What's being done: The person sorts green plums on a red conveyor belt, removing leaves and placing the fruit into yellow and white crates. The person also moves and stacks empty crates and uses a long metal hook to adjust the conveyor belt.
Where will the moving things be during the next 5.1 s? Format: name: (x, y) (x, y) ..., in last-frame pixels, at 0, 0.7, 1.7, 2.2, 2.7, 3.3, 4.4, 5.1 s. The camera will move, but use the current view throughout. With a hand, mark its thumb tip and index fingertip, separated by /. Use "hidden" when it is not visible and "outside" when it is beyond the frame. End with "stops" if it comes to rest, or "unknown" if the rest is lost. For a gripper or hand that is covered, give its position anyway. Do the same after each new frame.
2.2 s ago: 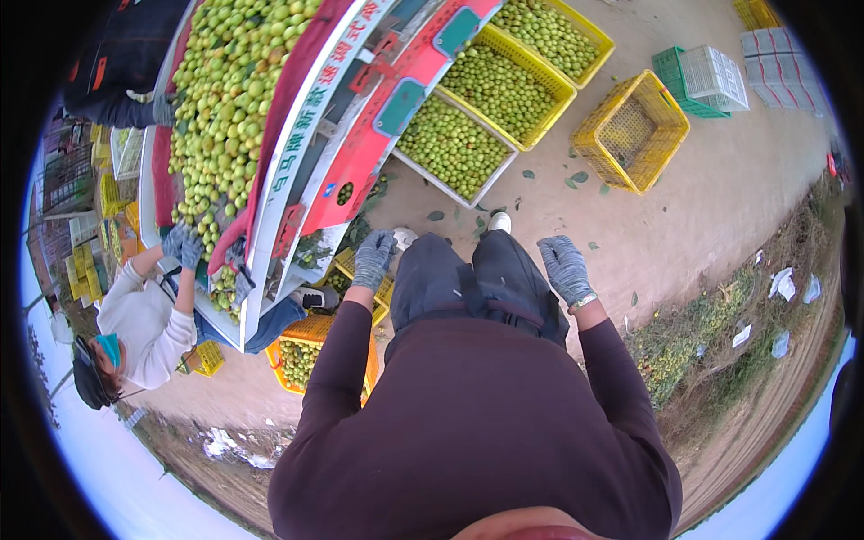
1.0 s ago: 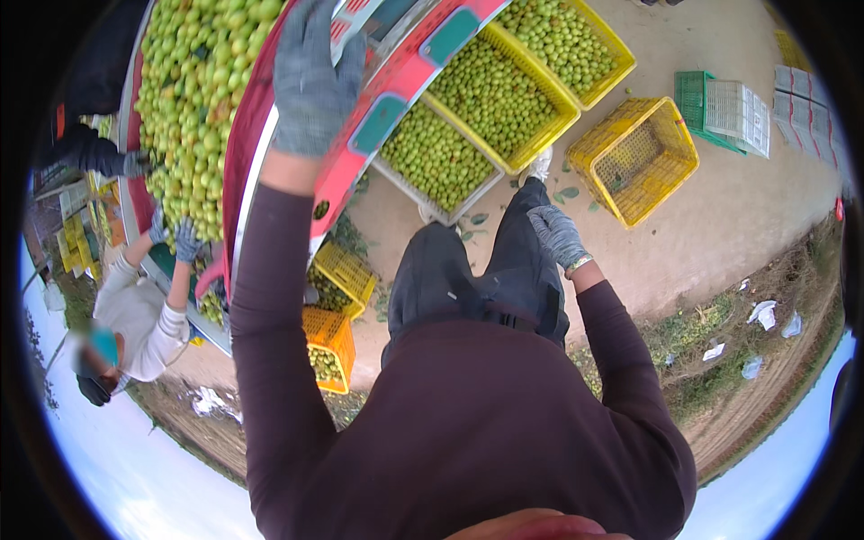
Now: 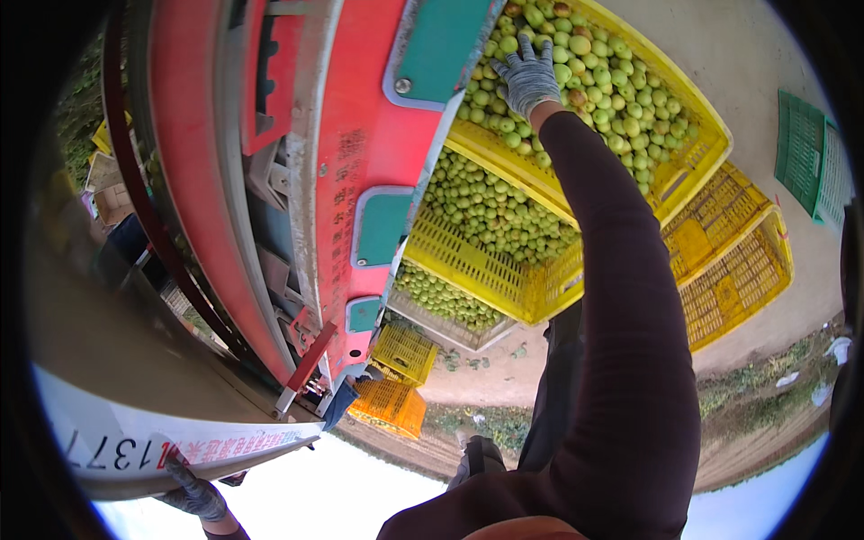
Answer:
yellow crate of green plums: (594, 108) (594, 108) (594, 108) (594, 108) (601, 140) (560, 98) (700, 206) (700, 206)
empty yellow crate: (722, 256) (722, 256) (722, 256) (722, 256) (713, 264) (729, 357) (750, 358) (569, 68)
left hand: (167, 457)/(138, 453) (173, 451)/(136, 451) (148, 425)/(126, 418) (324, 457)/(259, 476) (631, 230)/(618, 197) (608, 129)/(595, 124) (715, 336)/(698, 324) (545, 142)/(517, 129)
right hand: (503, 83)/(498, 58) (528, 36)/(527, 17) (625, 215)/(628, 203) (651, 341)/(638, 340) (680, 334)/(673, 337) (713, 432)/(714, 427) (737, 439)/(732, 434) (687, 134)/(685, 135)

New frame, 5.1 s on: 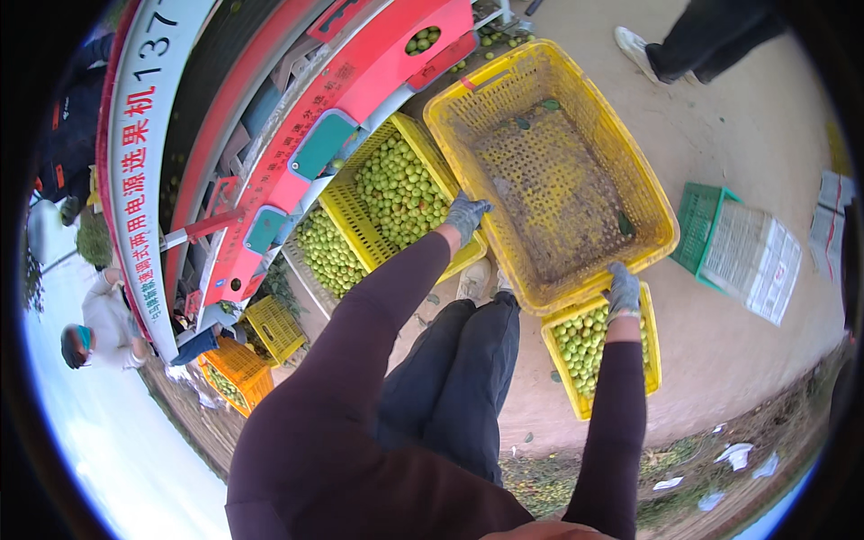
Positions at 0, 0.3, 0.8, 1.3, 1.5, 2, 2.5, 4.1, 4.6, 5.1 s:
empty yellow crate: (551, 175) (528, 157) (559, 153) (537, 161) (522, 150) (524, 155) (567, 153) outside stops
white plastic crate: (753, 259) (753, 259) (753, 259) (753, 259) (753, 259) (753, 259) (753, 259) (431, 199) (464, 154) (472, 180)
left hand: (492, 210)/(479, 191) (485, 189)/(469, 178) (515, 177)/(483, 173) (489, 183)/(473, 173) (478, 186)/(459, 173) (480, 204)/(473, 198) (528, 193)/(525, 186) (370, 194)/(377, 196) (373, 221)/(367, 215) (414, 183)/(404, 177)
right hand: (612, 266)/(611, 268) (596, 228)/(599, 227) (639, 214)/(641, 213) (605, 231)/(608, 230) (588, 223)/(591, 222) (571, 226)/(575, 235) (690, 316)/(682, 320) (454, 249)/(465, 248) (461, 217)/(479, 204) (503, 239)/(519, 220)

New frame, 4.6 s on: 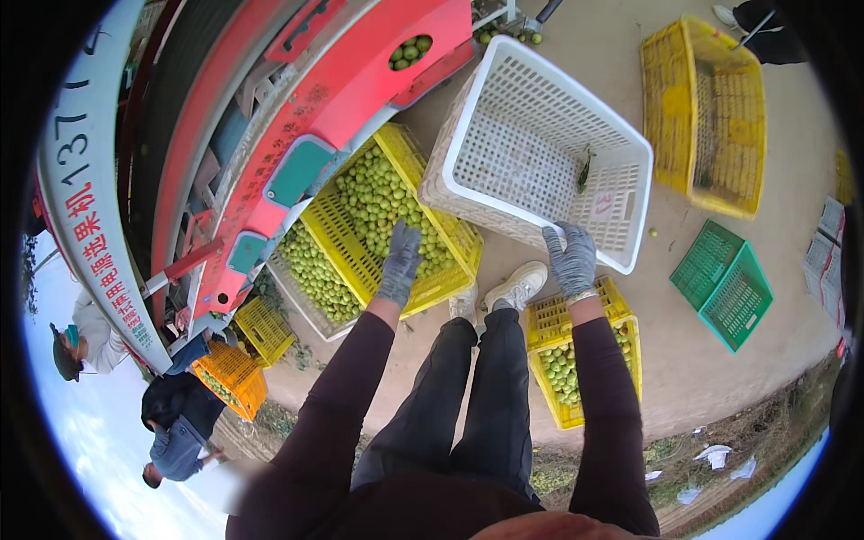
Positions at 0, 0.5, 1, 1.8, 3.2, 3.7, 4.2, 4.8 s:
white plastic crate: (540, 155) (546, 188) (503, 155) (487, 155) (482, 140) stops
red and green chute flap: (432, 74) (432, 74) (432, 74) (433, 83) hidden (401, 51) stops
left hand: (422, 233)/(402, 219) (466, 181)/(447, 169) (416, 134)/(389, 129) (393, 107)/(397, 114) unknown
right hand: (541, 236)/(559, 221) (572, 258)/(592, 239) (558, 226)/(576, 215) (521, 221)/(544, 218) (599, 417)/(594, 419) (634, 395)/(636, 393) (557, 498)/(624, 492) (448, 530)/(449, 526)

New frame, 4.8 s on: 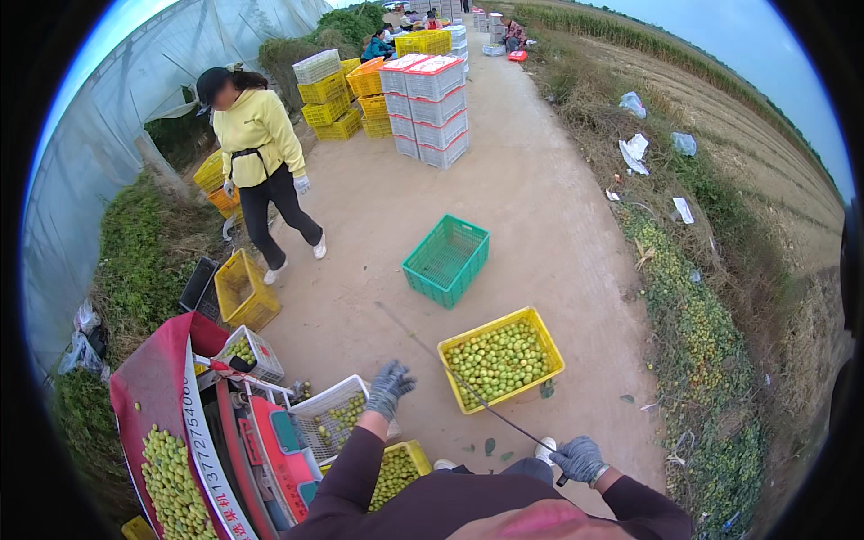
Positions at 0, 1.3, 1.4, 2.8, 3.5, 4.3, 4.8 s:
long metal hook: (466, 389) (592, 335) (594, 334) (607, 333) (616, 312) (589, 289) (579, 253)
left hand: (397, 368)/(398, 362) (544, 405)/(543, 405) (554, 407)/(554, 408) (621, 322)/(619, 332) (625, 315)/(628, 321) (599, 289)/(598, 296) (586, 251)/(585, 257)
right hand: (553, 458)/(563, 457) (612, 344)/(611, 349) (615, 342)/(614, 347) (656, 316)/(648, 315) (708, 350)/(708, 349) (678, 251)/(677, 252) (668, 206)/(670, 207)

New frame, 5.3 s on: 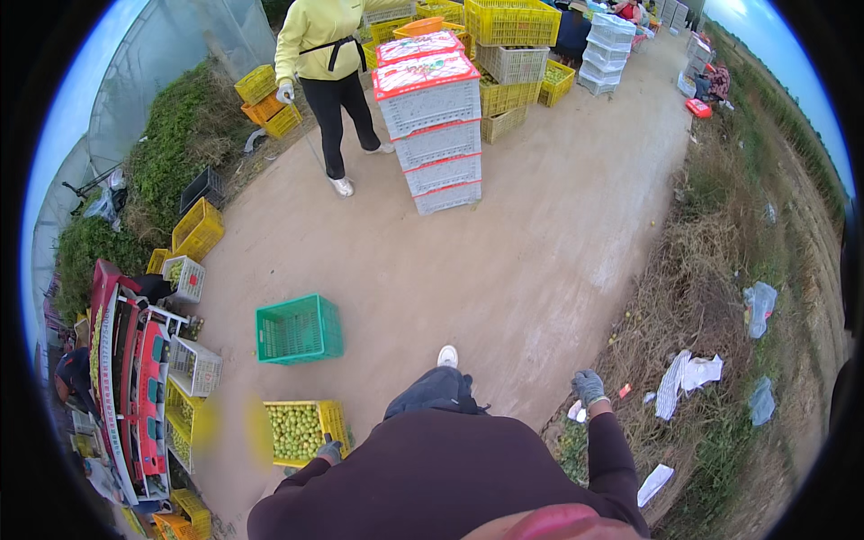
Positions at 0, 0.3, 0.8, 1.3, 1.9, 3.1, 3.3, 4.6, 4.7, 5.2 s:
yellow crate of green plums: (300, 432) (299, 423) (341, 377) (415, 295) (518, 204) (581, 82) (585, 74) (584, 109) stops
long metal hook: (328, 436) (336, 422) hidden hidden hidden (592, 60) (595, 51) (605, 114) (600, 117) (583, 122)
left hand: (343, 452)/(343, 447) (350, 434)/(351, 425) (382, 346)/(360, 347) (461, 259)/(453, 261) (545, 157)/(535, 164) (602, 59)/(603, 63) (606, 49)/(609, 55) (619, 94)/(623, 97) (624, 94)/(625, 97) (604, 124)/(603, 126)
right hand: (575, 376)/(571, 381) (576, 363)/(577, 365) (638, 369)/(637, 369) (639, 142)/(639, 146) (699, 198)/(700, 205) (625, 65)/(626, 67) (616, 58)/(616, 60) (609, 105)/(607, 109) (611, 113)/(613, 116) (601, 115)/(598, 118)

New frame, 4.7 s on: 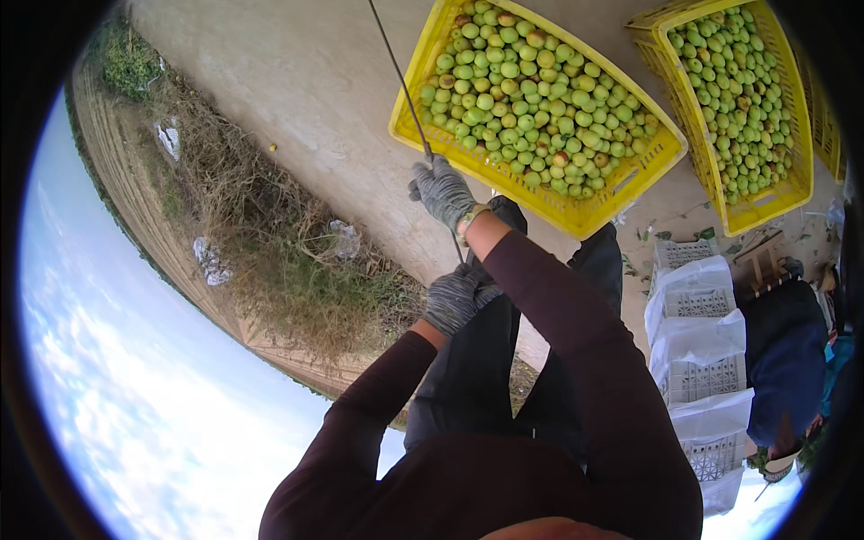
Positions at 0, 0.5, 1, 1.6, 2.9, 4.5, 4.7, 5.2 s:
yellow crate of green plums: (535, 108) (535, 108) (538, 104) (536, 115) (780, 114) hidden hidden hidden
long metal hook: (416, 119) (474, 70) (474, 59) (441, 34) (715, 95) hidden hidden hidden
left hand: (491, 290)/(477, 283) (450, 141)/(454, 137) (445, 104)/(408, 82) (411, 56)/(403, 60) (704, 151)/(705, 162) unknown
right hand: (412, 170)/(409, 175) (452, 138)/(461, 127) (627, 200)/(636, 203) (615, 180)/(615, 180) unknown

